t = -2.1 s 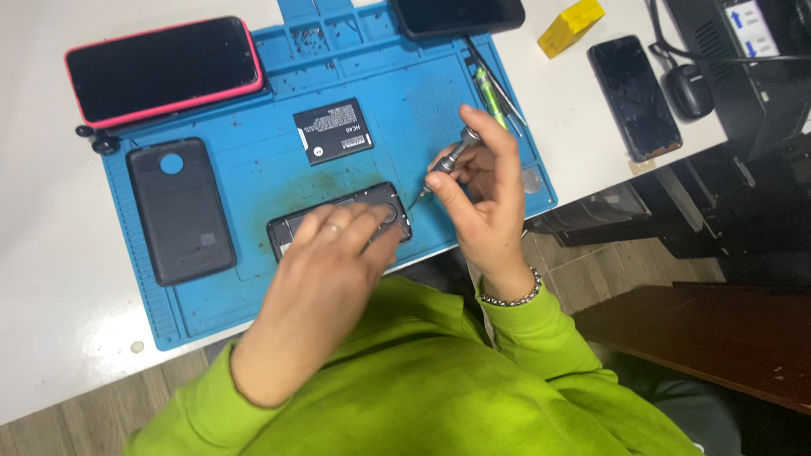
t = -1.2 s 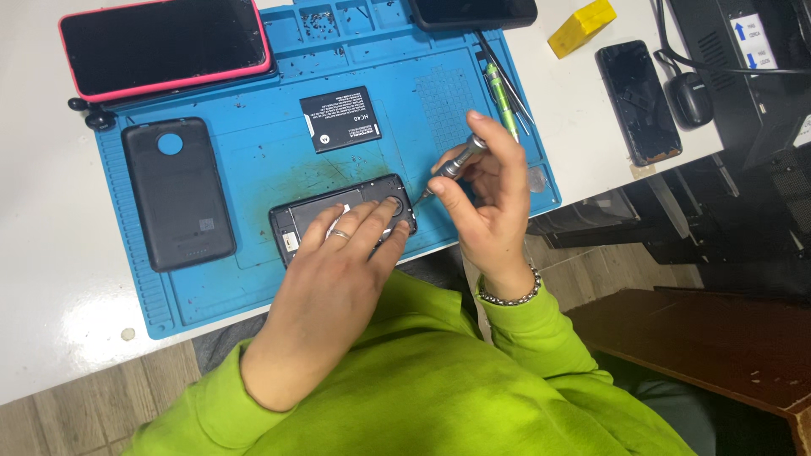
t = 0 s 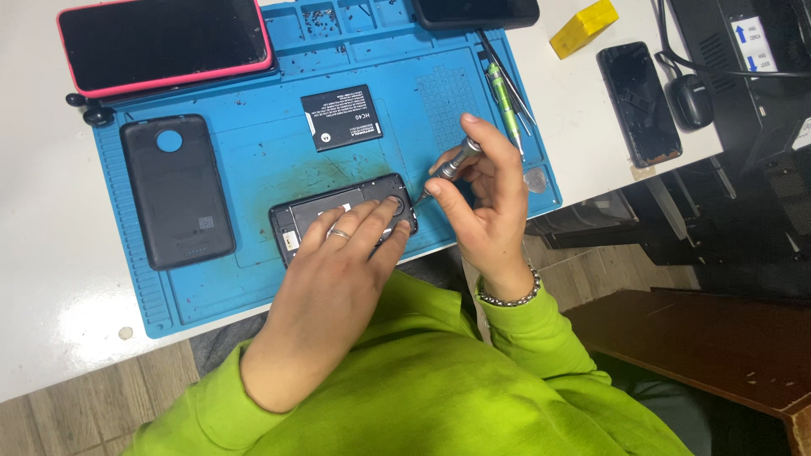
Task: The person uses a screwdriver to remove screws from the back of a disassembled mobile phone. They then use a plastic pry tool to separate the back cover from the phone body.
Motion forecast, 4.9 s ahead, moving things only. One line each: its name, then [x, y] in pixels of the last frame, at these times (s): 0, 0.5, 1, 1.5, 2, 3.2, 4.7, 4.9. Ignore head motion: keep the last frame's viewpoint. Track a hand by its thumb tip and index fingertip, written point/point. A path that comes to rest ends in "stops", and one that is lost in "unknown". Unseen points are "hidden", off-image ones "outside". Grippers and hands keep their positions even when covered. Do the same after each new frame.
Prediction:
silver precision screwdriver: [447, 170] [460, 166] [475, 157] [481, 149] [493, 143] [457, 144] stops
black disassembled phone body: [343, 222] [343, 222] [343, 222] [343, 222] [352, 219] [283, 197] [281, 218] [276, 221]
thin pry pick: [535, 179] hidden hidden hidden hidden [544, 184] [313, 232] [340, 222]
black inner motherboard cover: [393, 206] [393, 206] [393, 206] [393, 206] [394, 207] [247, 176] [261, 184] [260, 191]
left hand: [381, 257]/[406, 223] [377, 253]/[403, 223] [368, 183]/[363, 200] [346, 151]/[349, 147] [372, 259]/[348, 185] [294, 206]/[270, 176] [283, 216]/[281, 165] [286, 222]/[281, 178]
right hand: [430, 181]/[467, 125] [443, 175]/[492, 119] [457, 165]/[522, 110] [471, 153]/[532, 99] [487, 145]/[554, 96] [553, 186]/[560, 176] [338, 229]/[330, 225] [368, 228]/[361, 220]

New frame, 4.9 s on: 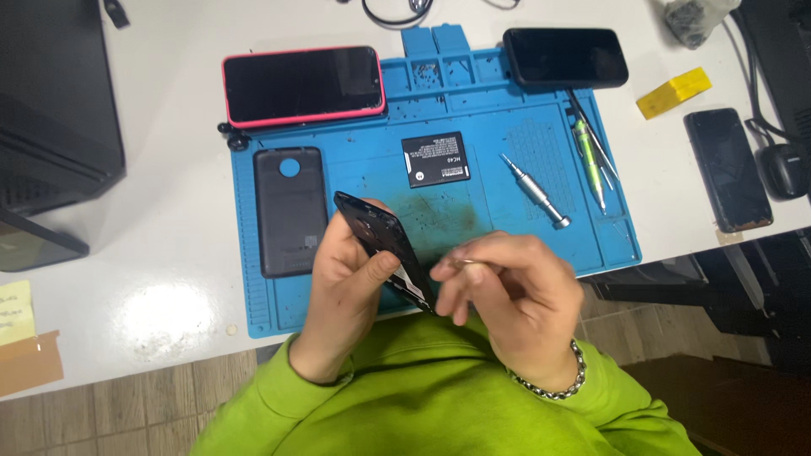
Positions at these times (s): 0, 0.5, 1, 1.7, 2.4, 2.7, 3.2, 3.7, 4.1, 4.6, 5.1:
black disassembled phone body: [385, 250] [383, 256] [376, 268] [401, 294] [415, 287] [417, 288] [417, 286] [419, 283] stops
thin pry pick: [465, 262] [437, 269] [438, 273] [462, 289] [475, 283] [478, 284] [475, 283] [480, 280] [481, 276] [474, 271] [472, 268]
black inner motherboard cover: [367, 220] [366, 237] [372, 269] [401, 299] [414, 290] [416, 291] [417, 289] [418, 286] stops
left hand: [396, 252]/[389, 211] [398, 265]/[380, 233] [404, 280]/[374, 262] [405, 284]/[398, 280] [427, 286]/[411, 277] [424, 288]/[413, 280] [429, 288]/[416, 278] [430, 287]/[413, 276] stops
right hand: [473, 267]/[467, 260] [435, 272]/[434, 260] [443, 276]/[439, 261] [472, 296]/[472, 281] [488, 292]/[482, 274] [492, 294]/[489, 278] [490, 295]/[484, 273] [493, 285]/[479, 277] [490, 282]/[479, 273] [488, 264]/[494, 286] [481, 256]/[490, 284]

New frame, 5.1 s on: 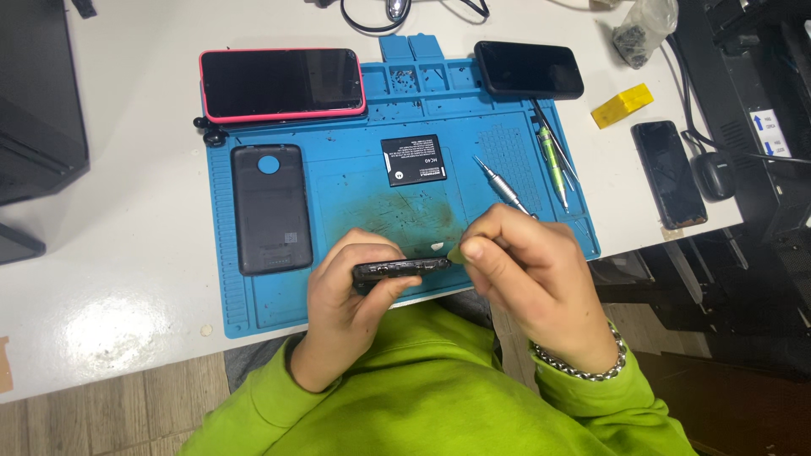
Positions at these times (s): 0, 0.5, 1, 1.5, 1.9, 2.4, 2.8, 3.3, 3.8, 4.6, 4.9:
black disassembled phone body: [402, 269] [407, 274] [405, 271] [393, 248] [396, 248] [408, 277] [403, 269] [408, 271] [403, 272] [399, 259] [396, 258]
thin pry pick: [457, 255] [454, 261] [453, 258] [444, 211] [448, 207] [473, 217] [465, 228] [474, 264] [471, 273] [452, 253] [455, 244]
black inner motherboard cover: [400, 272] [406, 278] [404, 275] [395, 234] [399, 229] [411, 235] [406, 231] [399, 250] [392, 248] [398, 263] [392, 258]
left hand: [417, 277]/[399, 262] [417, 278]/[405, 266] [418, 279]/[405, 260] [403, 251]/[395, 232] [397, 248]/[399, 222] [423, 268]/[425, 230] [418, 265]/[420, 225] [414, 278]/[411, 251] [412, 278]/[406, 243] [419, 269]/[412, 247] [411, 266]/[404, 247]
right hand: [466, 242]/[474, 270] [465, 256]/[475, 268] [459, 252]/[479, 275] [450, 210]/[457, 232] [457, 198]/[449, 224] [482, 211]/[484, 233] [477, 222]/[476, 249] [481, 269]/[476, 275] [471, 273]/[465, 285] [450, 258]/[457, 253] [455, 245]/[455, 248]

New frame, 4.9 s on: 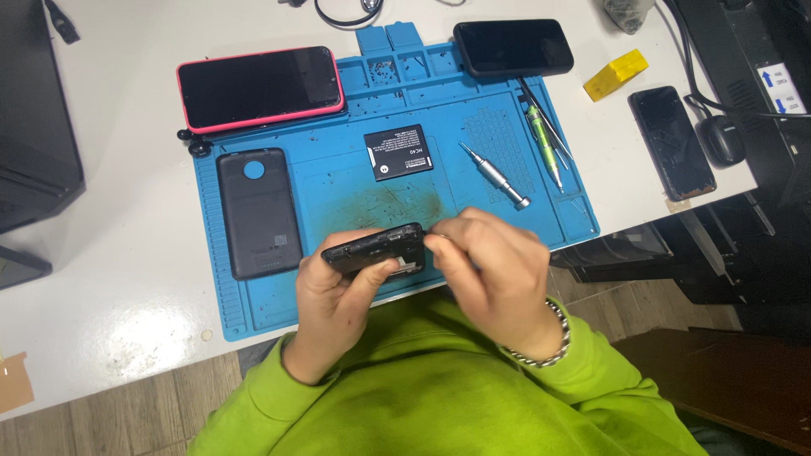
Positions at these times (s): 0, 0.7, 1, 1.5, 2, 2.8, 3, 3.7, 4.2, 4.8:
black disassembled phone body: [378, 252] [391, 261] [388, 251] [392, 250] [396, 247] [410, 257] [420, 261] [422, 243] stops
thin pry pick: [430, 234] [441, 243] [442, 235] hidden hidden [470, 245] [468, 237] [481, 214] [474, 221] [471, 222]
black inner motherboard cover: [374, 252] [389, 242] [390, 229] [402, 218] [408, 219] [429, 255] [440, 259] [438, 243] stops
left hand: [393, 259]/[385, 241] [399, 268]/[396, 240] [398, 252]/[391, 220] [404, 245]/[392, 179] [407, 244]/[390, 183] [418, 283]/[427, 214] [422, 286]/[435, 223] [414, 263]/[417, 234] [416, 263]/[403, 250] [416, 262]/[404, 249]
right hand: [429, 235]/[431, 238] [444, 237]/[442, 261] [440, 217]/[452, 250] [434, 224]/[455, 249] [441, 230]/[466, 256] [479, 242]/[487, 256] [468, 245]/[480, 243] [490, 212]/[482, 210] [492, 218]/[481, 218] [481, 213]/[476, 224]

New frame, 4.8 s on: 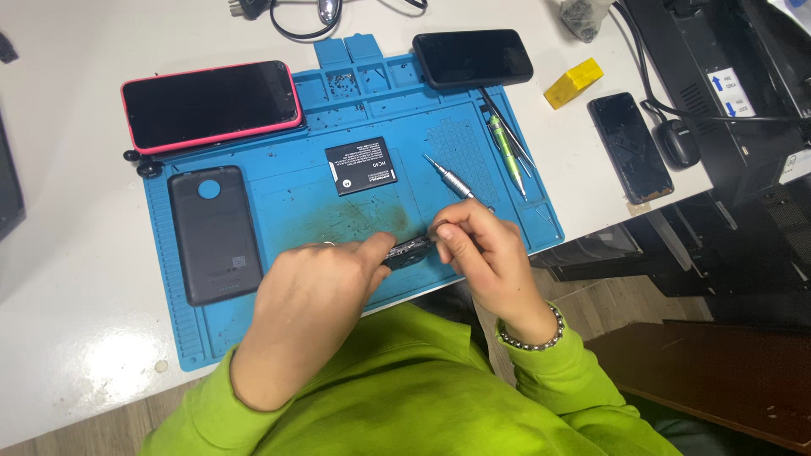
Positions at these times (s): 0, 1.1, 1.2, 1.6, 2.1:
black inner motherboard cover: [409, 256] [507, 187] [504, 192] [498, 197] [486, 189]
left hand: [383, 277]/[369, 264] [400, 268]/[406, 221] [412, 263]/[417, 217] [399, 291]/[400, 231] [411, 287]/[411, 226]
right hand: [443, 227]/[439, 237] [551, 176]/[533, 181] [549, 179]/[529, 184] [543, 183]/[528, 183] [532, 190]/[527, 184]

